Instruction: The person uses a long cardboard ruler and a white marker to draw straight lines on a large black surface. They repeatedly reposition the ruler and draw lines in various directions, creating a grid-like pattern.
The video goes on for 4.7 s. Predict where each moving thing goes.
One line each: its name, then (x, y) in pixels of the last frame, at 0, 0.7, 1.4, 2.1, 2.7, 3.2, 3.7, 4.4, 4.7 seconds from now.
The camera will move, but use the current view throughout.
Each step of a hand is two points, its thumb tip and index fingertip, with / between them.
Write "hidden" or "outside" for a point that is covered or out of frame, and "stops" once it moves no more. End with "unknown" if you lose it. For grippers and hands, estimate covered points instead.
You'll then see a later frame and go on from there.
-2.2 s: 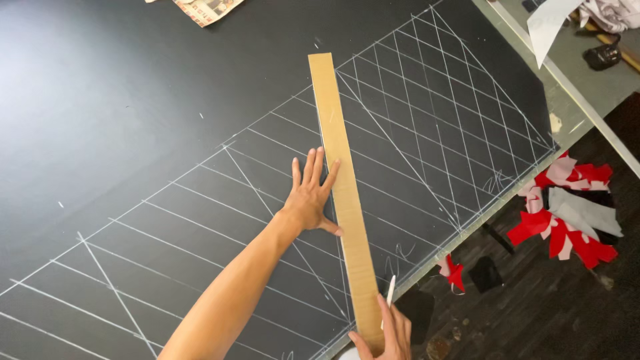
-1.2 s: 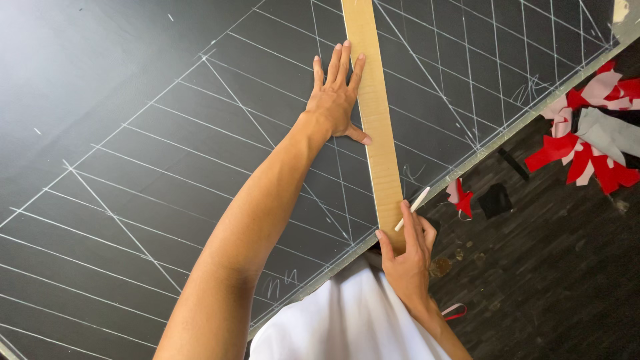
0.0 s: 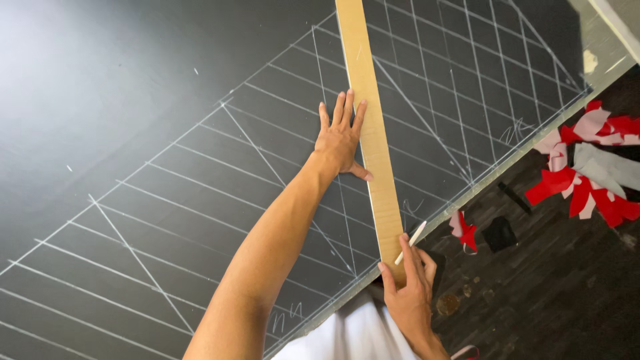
white marker: (411, 242) (407, 248) (405, 249) (404, 248) (419, 231) (397, 194) (377, 71) (410, 259) (402, 225)
right hand: (380, 269)/(403, 238) (377, 273)/(397, 242) (377, 273)/(397, 245) (375, 271)/(396, 242) (396, 248)/(411, 227) (401, 207)/(399, 189) (379, 76)/(378, 68) (413, 248)/(417, 232) (376, 248)/(397, 224)

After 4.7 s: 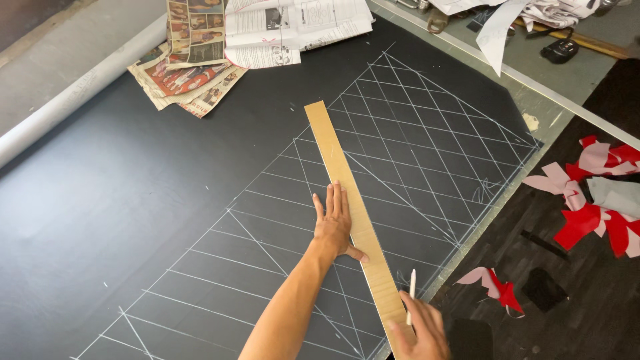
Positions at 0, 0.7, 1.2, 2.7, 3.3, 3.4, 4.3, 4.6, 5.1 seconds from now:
long cardboard ruler: (358, 223) (363, 213) (361, 210) (359, 215) (359, 213) (360, 215) (360, 211) (365, 216) (371, 210)
white marker: (411, 295) (424, 294) (419, 293) (424, 270) (408, 262) (406, 264) (430, 303) (428, 276) (431, 268)
left hand: (363, 269)/(340, 191) (376, 256)/(353, 200) (377, 258)/(351, 199) (373, 268)/(347, 202) (374, 266)/(343, 205) (373, 267)/(343, 211) (371, 265)/(342, 204) (382, 270)/(350, 199) (395, 260)/(365, 202)
right hand: (393, 325)/(405, 295) (402, 323)/(416, 287) (400, 321)/(411, 286) (417, 292)/(416, 271) (415, 273)/(411, 258) (413, 274)/(408, 258) (438, 308)/(429, 291) (413, 310)/(423, 281) (411, 302)/(424, 269)

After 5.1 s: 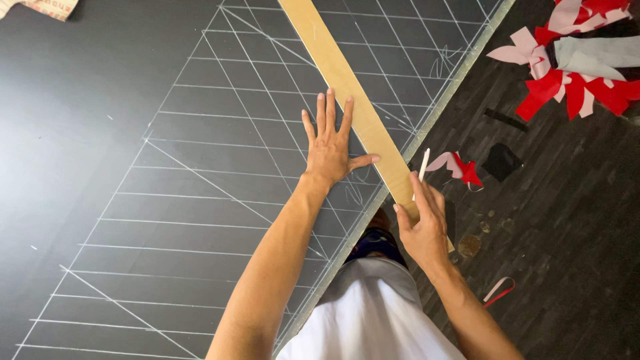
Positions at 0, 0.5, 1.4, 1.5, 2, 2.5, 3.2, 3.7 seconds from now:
long cardboard ruler: (356, 106) (357, 111) (356, 109) (357, 109) (354, 113) (363, 117) (371, 145) (303, 189)
white marker: (422, 172) (419, 175) (418, 159) (416, 160) (388, 133) (437, 188) (468, 156) (351, 58)
left hand: (382, 164)/(348, 96) (381, 166)/(347, 99) (380, 166)/(343, 99) (381, 167)/(344, 99) (373, 171)/(341, 103) (375, 168)/(347, 100) (361, 173)/(367, 112) (311, 211)/(289, 187)
right hand: (397, 208)/(415, 173) (395, 210)/(411, 176) (415, 181)/(416, 164) (422, 175)/(420, 157) (395, 145)/(391, 132) (446, 204)/(440, 187) (464, 204)/(465, 163) (380, 92)/(351, 69)

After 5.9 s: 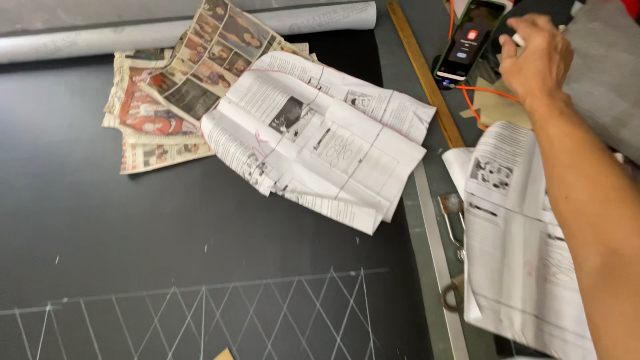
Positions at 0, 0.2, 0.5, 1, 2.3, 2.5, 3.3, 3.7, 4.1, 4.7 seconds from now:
white marker: (518, 40) (499, 19) (488, 23) (471, 30) outside outside (241, 293) (247, 289) (247, 280) (234, 260)
right hand: (508, 44)/(510, 27) (484, 24)/(498, 17) unknown

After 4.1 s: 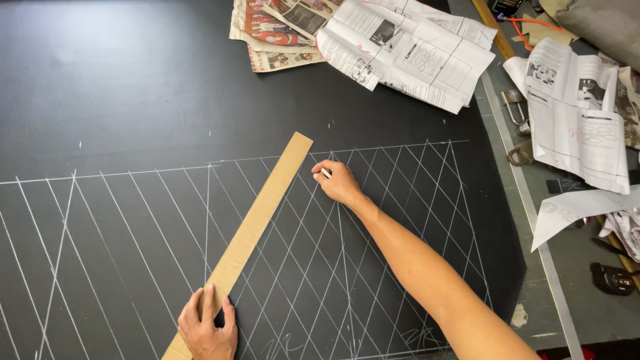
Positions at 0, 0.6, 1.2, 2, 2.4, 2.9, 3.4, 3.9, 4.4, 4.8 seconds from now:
long cardboard ruler: (239, 250) (231, 288) (221, 274) (238, 268) (236, 269) (232, 272) (232, 273) (234, 276) (236, 267) (238, 269)
white marker: (326, 173) (310, 164) (299, 141) (307, 155) (306, 154) (306, 155) (304, 156) (305, 157) (307, 151) (308, 152)
left hand: (225, 301)/(210, 288) (223, 333)/(199, 321) (197, 343)/(183, 331) (211, 358)/(198, 347) stops
right hand: (315, 176)/(314, 173) (297, 168)/(301, 156) (285, 150)/(288, 137) (294, 163)/(297, 147) (293, 164)/(297, 147) (291, 165)/(294, 148) (289, 166)/(291, 150) (291, 165)/(293, 148) stops

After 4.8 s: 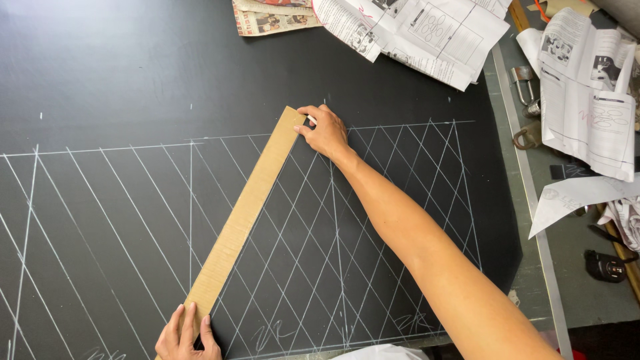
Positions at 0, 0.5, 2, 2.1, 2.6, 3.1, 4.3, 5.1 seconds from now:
left hand: (204, 317)/(191, 306) (203, 318)/(190, 306) (204, 317)/(191, 306) (204, 317)/(191, 306) (219, 317)/(205, 304) (216, 313)/(203, 301) (216, 318)/(213, 298) (218, 317)/(215, 300)

